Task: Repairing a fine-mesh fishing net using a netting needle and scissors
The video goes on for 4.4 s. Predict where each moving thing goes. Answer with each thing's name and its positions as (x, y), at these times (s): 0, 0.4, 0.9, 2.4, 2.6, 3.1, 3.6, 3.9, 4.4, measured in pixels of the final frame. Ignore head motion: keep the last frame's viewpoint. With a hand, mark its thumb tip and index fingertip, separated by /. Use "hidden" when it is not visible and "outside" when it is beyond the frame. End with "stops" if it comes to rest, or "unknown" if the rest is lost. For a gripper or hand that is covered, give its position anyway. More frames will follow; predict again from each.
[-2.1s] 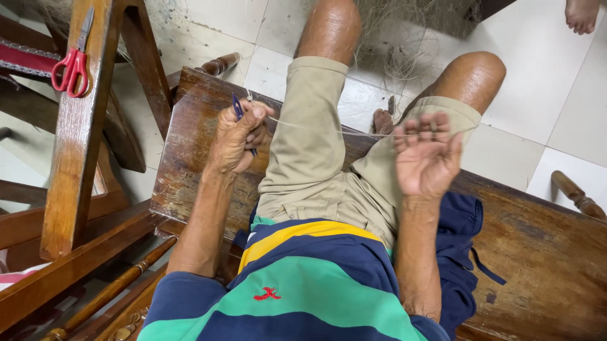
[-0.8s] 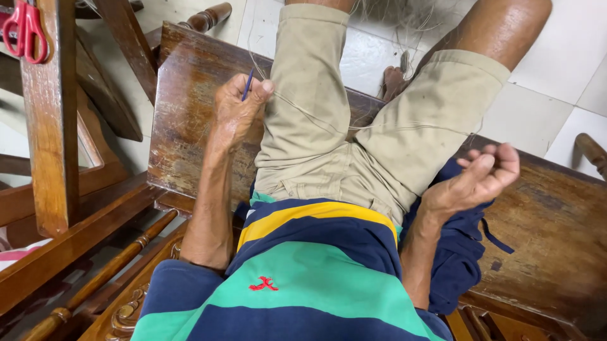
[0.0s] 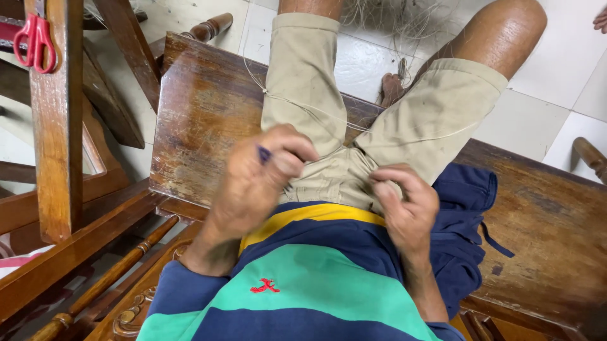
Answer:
blue netting needle: (264, 154) (385, 229) (446, 229) (504, 158) (493, 147) (521, 81) (527, 57) (535, 61) (549, 56)
thin pale netting line: (351, 126) (351, 126) (351, 126) (370, 150) (368, 151) (348, 144) (354, 143) (365, 152) (369, 152)
left hand: (293, 156)/(321, 155) (405, 244)/(428, 189) (294, 204)/(312, 155) (337, 124)/(341, 117) (333, 124)/(333, 125) (311, 110)/(315, 113) (320, 113)/(323, 112) (337, 131)/(338, 128) (341, 140)/(340, 143)
right hand: (375, 184)/(375, 173) (399, 227)/(410, 196) (428, 227)/(431, 219) (501, 162)/(497, 153) (490, 151)/(487, 141) (529, 79)/(525, 74) (558, 42)/(544, 29) (554, 50)/(542, 49) (549, 55)/(544, 53)

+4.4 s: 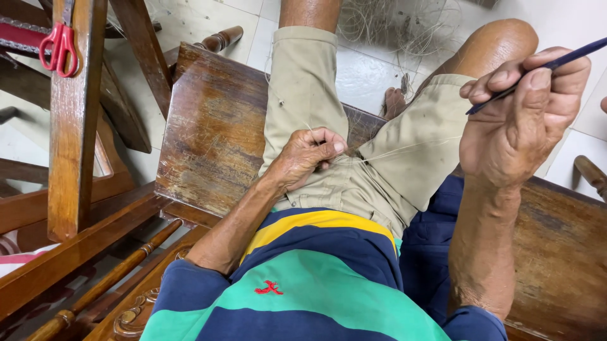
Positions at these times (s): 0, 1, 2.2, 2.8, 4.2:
blue netting needle: (539, 70) (475, 136) (405, 129) (418, 133) (371, 194)
thin pale netting line: (370, 159) (356, 138) (360, 148) (374, 155) (354, 170)
left hand: (343, 147)/(342, 149) (302, 116)/(302, 122) (324, 144)/(326, 149) (338, 152)/(339, 156) (315, 153)/(314, 158)
right hand: (538, 69)/(534, 67) (457, 141)/(452, 131) (401, 120)/(396, 124) (415, 126)/(410, 128) (386, 185)/(376, 186)

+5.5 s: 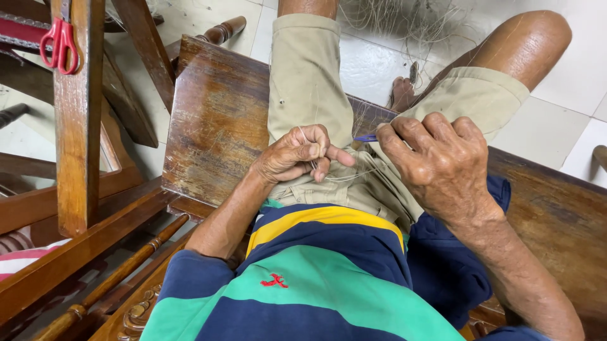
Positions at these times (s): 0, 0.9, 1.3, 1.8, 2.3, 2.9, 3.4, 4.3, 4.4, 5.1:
blue netting needle: (370, 138) (337, 160) (320, 168) (337, 199) (339, 223) (378, 181) (367, 175) (297, 192) (296, 190) (296, 184)
thin pale netting line: (351, 176) (311, 155) (311, 144) (329, 165) (336, 169) (342, 164) (350, 151) (324, 140) stops
left hand: (317, 152)/(318, 155) (320, 150)/(324, 152) (325, 149)/(329, 151) (330, 152)/(332, 155) (333, 156)/(335, 158) (339, 155)/(341, 157) (340, 146)/(342, 149) (337, 143)/(339, 147) (336, 143)/(339, 146) (341, 151)/(342, 153)
right hand: (395, 122)/(388, 130) (353, 154)/(348, 148) (339, 166)/(329, 161) (336, 195)/(334, 190) (338, 222)/(334, 213) (375, 188)/(371, 181) (367, 177)/(362, 170) (295, 195)/(290, 188) (293, 192)/(290, 183) (294, 189)/(290, 183)

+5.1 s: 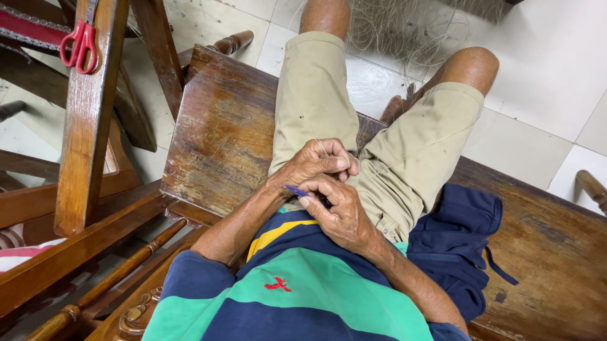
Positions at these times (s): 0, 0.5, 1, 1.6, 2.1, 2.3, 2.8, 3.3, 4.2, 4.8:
blue netting needle: (303, 193) (353, 187) (358, 192) (362, 194) (365, 201) (364, 200) (367, 188) (368, 175) (427, 212) (409, 208)
thin pale netting line: (327, 152) (336, 155) (338, 159) (344, 163) (343, 163) (344, 164) (345, 168) (334, 162) (361, 169) (365, 170)
left hand: (346, 163)/(347, 166) (357, 162)/(356, 161) (359, 162)/(359, 163) (360, 165)/(363, 165) (359, 167)/(362, 167) (359, 168)/(363, 169) (363, 172)/(365, 172) (360, 165)/(360, 167) (356, 167)/(356, 167) (354, 166)/(354, 166)
right hand: (302, 197)/(298, 191) (355, 185)/(355, 180) (364, 183)/(368, 179) (367, 182)/(365, 179) (369, 187)/(363, 183) (370, 186)/(363, 182) (376, 173)/(372, 163) (387, 170)/(384, 166) (424, 210)/(422, 200) (396, 202)/(392, 200)

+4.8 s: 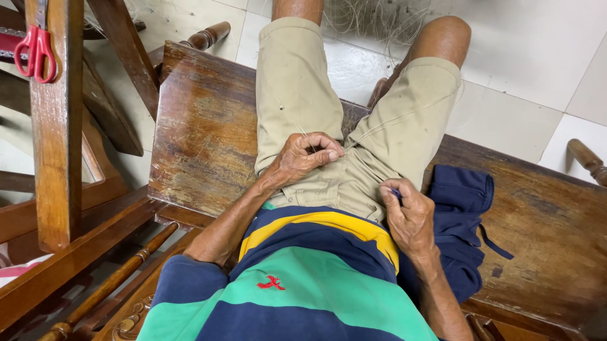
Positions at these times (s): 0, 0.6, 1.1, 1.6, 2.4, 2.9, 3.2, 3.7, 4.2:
blue netting needle: (396, 194) (380, 228) (407, 194) (397, 199) (391, 183) (377, 148) (376, 144) (392, 144) (409, 148)
thin pale netting line: (349, 159) (344, 165) (365, 169) (367, 171) (355, 168) (351, 154) (350, 150) (346, 144) (346, 142)
left hand: (338, 156)/(338, 155) (338, 159)/(339, 158) (359, 165)/(360, 163) (360, 165)/(359, 163) (345, 167)/(342, 167) (331, 152)/(330, 157) (328, 144)/(328, 150) (312, 130)/(317, 135) (302, 123)/(309, 127)
right hand: (383, 190)/(379, 187) (366, 224)/(363, 229) (397, 185)/(398, 187) (383, 187)/(381, 188) (384, 175)/(383, 179) (378, 140)/(379, 147) (375, 135)/(378, 140) (378, 143)/(391, 132) (401, 147)/(393, 143)

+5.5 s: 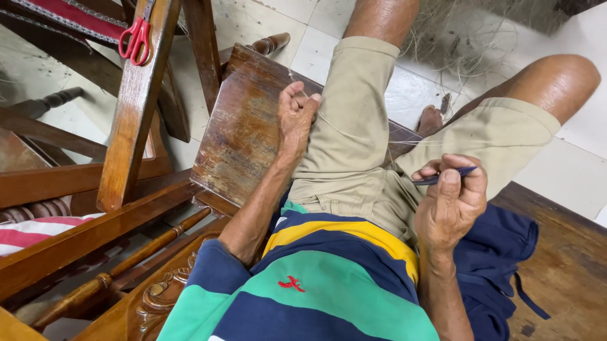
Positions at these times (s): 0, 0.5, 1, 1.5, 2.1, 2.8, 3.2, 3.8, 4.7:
blue netting needle: (444, 176) (428, 193) (428, 204) (423, 208) (429, 227) (436, 242) (439, 245) (434, 243) (353, 103)
thin pale netting line: (389, 142) (390, 138) (396, 136) (390, 134) (378, 136) (386, 136) (389, 133) (378, 135) (385, 130)
left hand: (317, 96)/(303, 85) (315, 102)/(300, 90) (412, 207)/(423, 184) (407, 206)/(419, 198) (414, 218)/(425, 212) (418, 231)/(433, 227) (420, 233)/(437, 229) (411, 232)/(429, 229) (344, 112)/(353, 101)
right hand: (453, 169)/(448, 161) (431, 190)/(430, 179) (425, 204)/(434, 200) (424, 163)/(409, 152) (384, 149)/(378, 150) (402, 145)/(398, 147) (415, 140)/(406, 143) (388, 137)/(387, 139) (399, 133)/(397, 133)

